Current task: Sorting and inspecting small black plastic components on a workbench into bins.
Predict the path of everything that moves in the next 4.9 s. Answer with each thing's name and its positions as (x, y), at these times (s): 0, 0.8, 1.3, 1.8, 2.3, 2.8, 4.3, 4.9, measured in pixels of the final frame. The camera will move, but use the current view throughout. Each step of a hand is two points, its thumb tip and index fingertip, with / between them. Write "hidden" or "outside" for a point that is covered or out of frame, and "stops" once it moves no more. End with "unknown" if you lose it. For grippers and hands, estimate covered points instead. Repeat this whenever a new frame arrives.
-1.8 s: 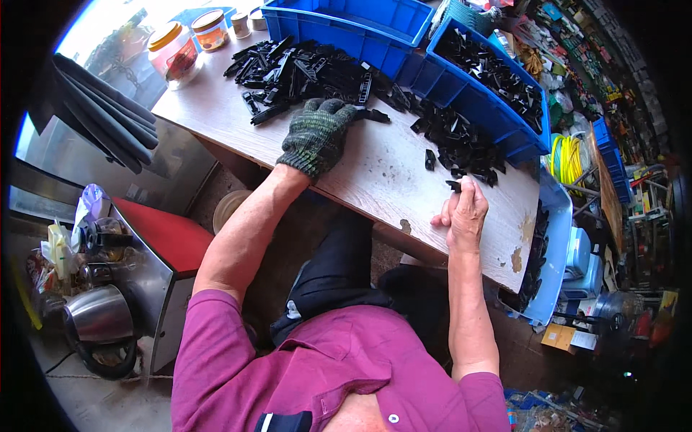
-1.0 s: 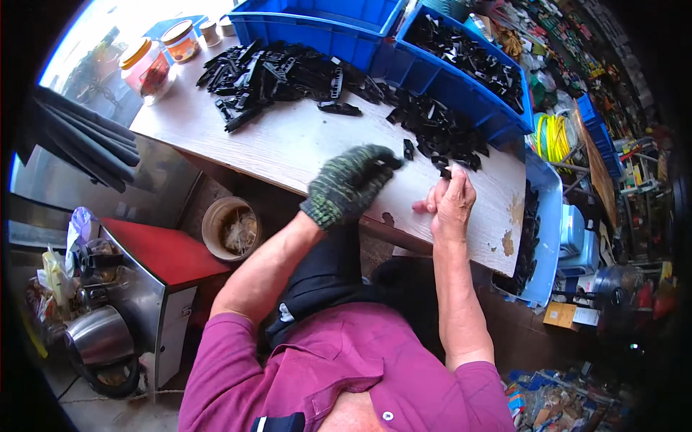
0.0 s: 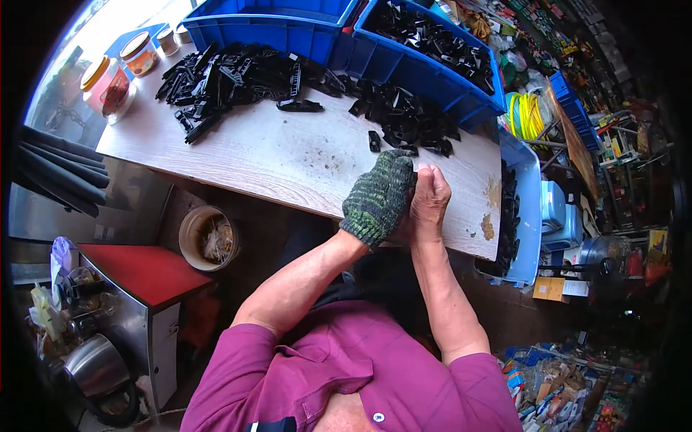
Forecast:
long black plastic lever: (299, 106) (299, 106) (299, 106) (299, 106) (299, 106) (299, 106) hidden (350, 126)
small black plastic clip: (374, 140) (392, 150) (419, 175) (423, 158) hidden hidden (432, 172) (435, 172)
left hand: (407, 192)/(402, 159) (390, 151)/(387, 143) (409, 173)/(414, 167) (412, 154)/(417, 149) (422, 152)/(420, 151) (430, 173)/(423, 164) (325, 124)/(320, 119) (342, 135)/(336, 134)
right hand: (424, 164)/(419, 182) (466, 159)/(462, 157) (417, 164)/(413, 169) (434, 155)/(419, 154) (434, 159)/(426, 150) (444, 157)/(432, 155) (443, 160)/(437, 181) (448, 161)/(438, 184)

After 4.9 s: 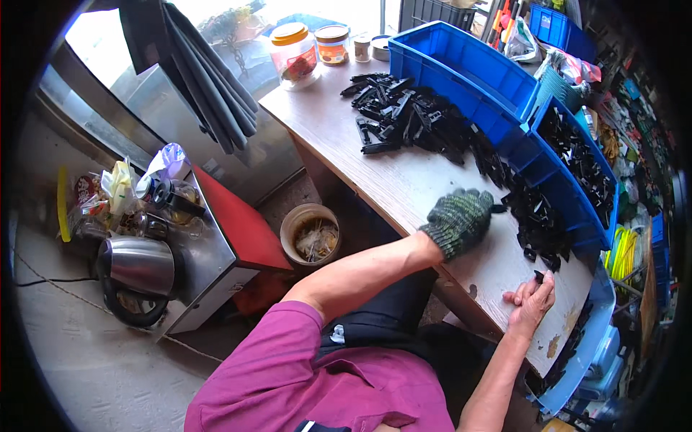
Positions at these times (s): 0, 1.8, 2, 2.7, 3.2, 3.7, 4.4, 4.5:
long black plastic lever: (496, 208) (525, 275) (525, 275) (525, 274) (566, 286) hidden hidden hidden
small black plastic clip: (538, 276) (526, 276) (527, 277) (533, 277) (569, 296) hidden hidden hidden
small black plastic clip: hidden hidden hidden hidden hidden (515, 236) (522, 260) (524, 261)
left hand: (484, 212)/(479, 208) (515, 267)/(523, 254) (527, 274)/(530, 258) (500, 195)/(506, 187) (502, 217)/(502, 202) (515, 245)/(517, 220) (489, 189)/(486, 175) (481, 199)/(484, 186)
right hand: (552, 271)/(536, 287) (539, 273)/(529, 279) (542, 274)/(531, 283) (546, 275)/(533, 284) (580, 294)/(569, 295) (520, 252)/(516, 247) (535, 255)/(524, 267) (537, 256)/(526, 268)

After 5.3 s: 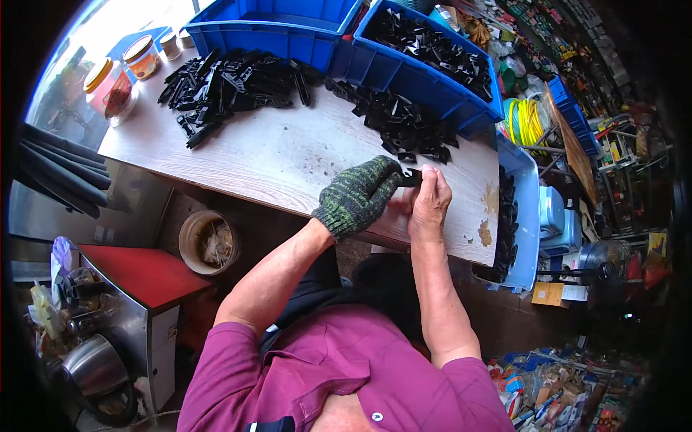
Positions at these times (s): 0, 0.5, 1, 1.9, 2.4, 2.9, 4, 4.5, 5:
long black plastic lever: (401, 180) (409, 180) (404, 183) (413, 181) (418, 184) (429, 186) hidden hidden hidden
small black plastic clip: (415, 176) (416, 179) (415, 180) (420, 178) (430, 188) (450, 187) hidden hidden hidden
small black plastic clip: hidden hidden hidden hidden hidden hidden (442, 159) (420, 170) (416, 177)
left hand: (393, 181)/(393, 170) (406, 180)/(402, 169) (390, 178)/(391, 171) (409, 183)/(408, 162) (406, 182)/(411, 173) (407, 181)/(410, 171) (413, 181)/(412, 164) (413, 183)/(411, 170) (300, 119)/(287, 103)
right hand: (428, 165)/(417, 177) (429, 169)/(423, 187) (428, 170)/(419, 185) (430, 176)/(425, 179) (412, 189)/(423, 174) (441, 185)/(443, 180) (449, 157)/(446, 162) (427, 166)/(420, 172) (429, 167)/(422, 185)

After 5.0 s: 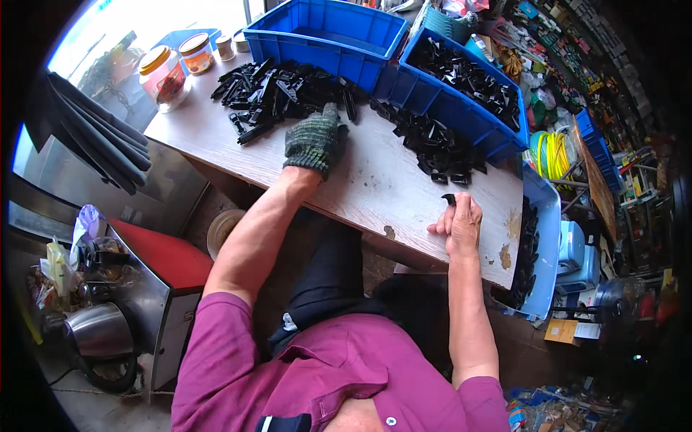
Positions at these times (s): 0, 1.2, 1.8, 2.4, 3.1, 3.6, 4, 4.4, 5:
small black plastic clip: (449, 199) (456, 201) (460, 203) (457, 212) (456, 211) (460, 214) (522, 213) hidden hidden
long black plastic lever: hidden (377, 154) (434, 199) (448, 212) (445, 211) (455, 214) (524, 205) hidden hidden
small black plastic clip: hidden hidden hidden hidden hidden hidden hidden (492, 176) (468, 192)
left hand: (350, 133)/(339, 117) (382, 155)/(362, 159) (422, 201)/(422, 191) (442, 201)/(440, 194) (436, 198)/(435, 192) (451, 212)/(450, 193) (455, 217)/(454, 202) (458, 220)/(457, 208) (465, 212)/(458, 194)
right hand: (461, 190)/(453, 207) (469, 194)/(458, 208) (475, 198)/(460, 203) (471, 205)/(460, 212) (469, 205)/(459, 214) (474, 206)/(467, 219) (529, 202)/(527, 205) (482, 173)/(491, 170) (475, 193)/(473, 197)

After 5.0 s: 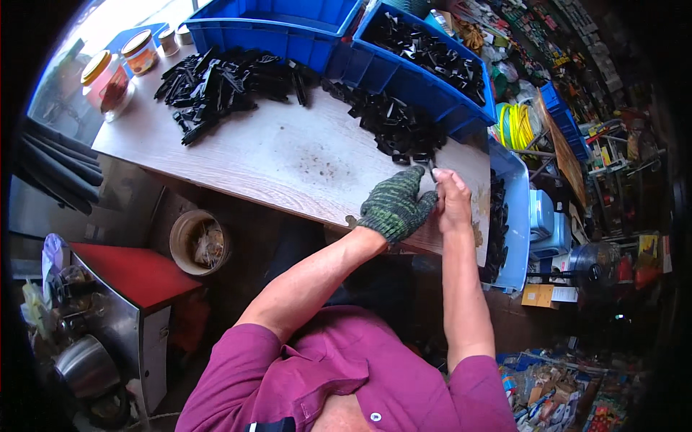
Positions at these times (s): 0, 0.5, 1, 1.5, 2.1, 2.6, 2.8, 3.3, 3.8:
small black plastic clip: (431, 170) (418, 180) (419, 184) (423, 184) (425, 183) (422, 182) (423, 183) (425, 186) (425, 190)
long black plastic lever: hidden hidden hidden (331, 122) (358, 147) (366, 164) (371, 166) (417, 196) hidden
left hand: (430, 191)/(420, 173) (415, 192)/(406, 188) (344, 100)/(336, 96) (335, 139)/(330, 123) (356, 155)/(346, 152) (360, 157)/(349, 149) (362, 170)/(353, 163) (407, 196)/(403, 186) (418, 190)/(415, 178)
right hand: (439, 170)/(437, 174) (424, 173)/(419, 185) (430, 174)/(421, 188) (437, 174)/(427, 192) (438, 175)/(428, 194) (437, 174)/(425, 191) (436, 174)/(424, 189) (443, 180)/(427, 182) (434, 184)/(427, 197)

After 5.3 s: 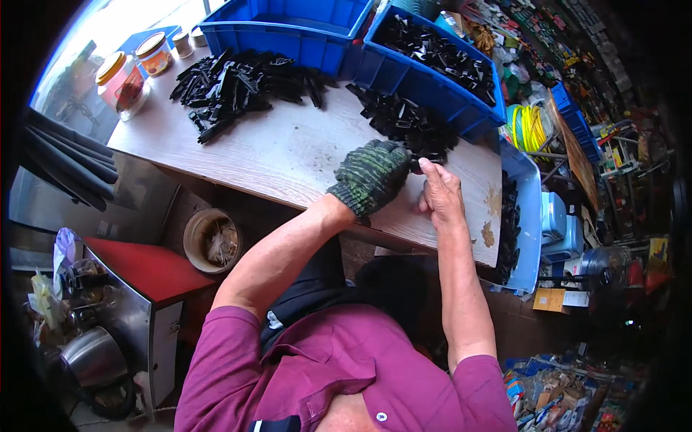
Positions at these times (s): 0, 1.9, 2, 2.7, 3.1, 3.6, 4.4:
long black plastic lever: (316, 93) (420, 184) (420, 185) (469, 175) (490, 172) hidden hidden
small black plastic clip: (416, 166) (431, 178) (430, 179) (432, 185) (498, 182) hidden hidden
left hand: (398, 171)/(400, 162) (406, 179)/(406, 174) (406, 179)/(407, 174) (425, 183)/(419, 169) (418, 177)/(416, 163) (420, 181)/(418, 166) (424, 186)/(423, 170)
right hand: (423, 158)/(418, 172) (446, 172)/(431, 183) (445, 173)/(430, 183) (440, 180)/(434, 191) (505, 178)/(496, 186) (432, 161)/(441, 153) (429, 159)/(439, 156)

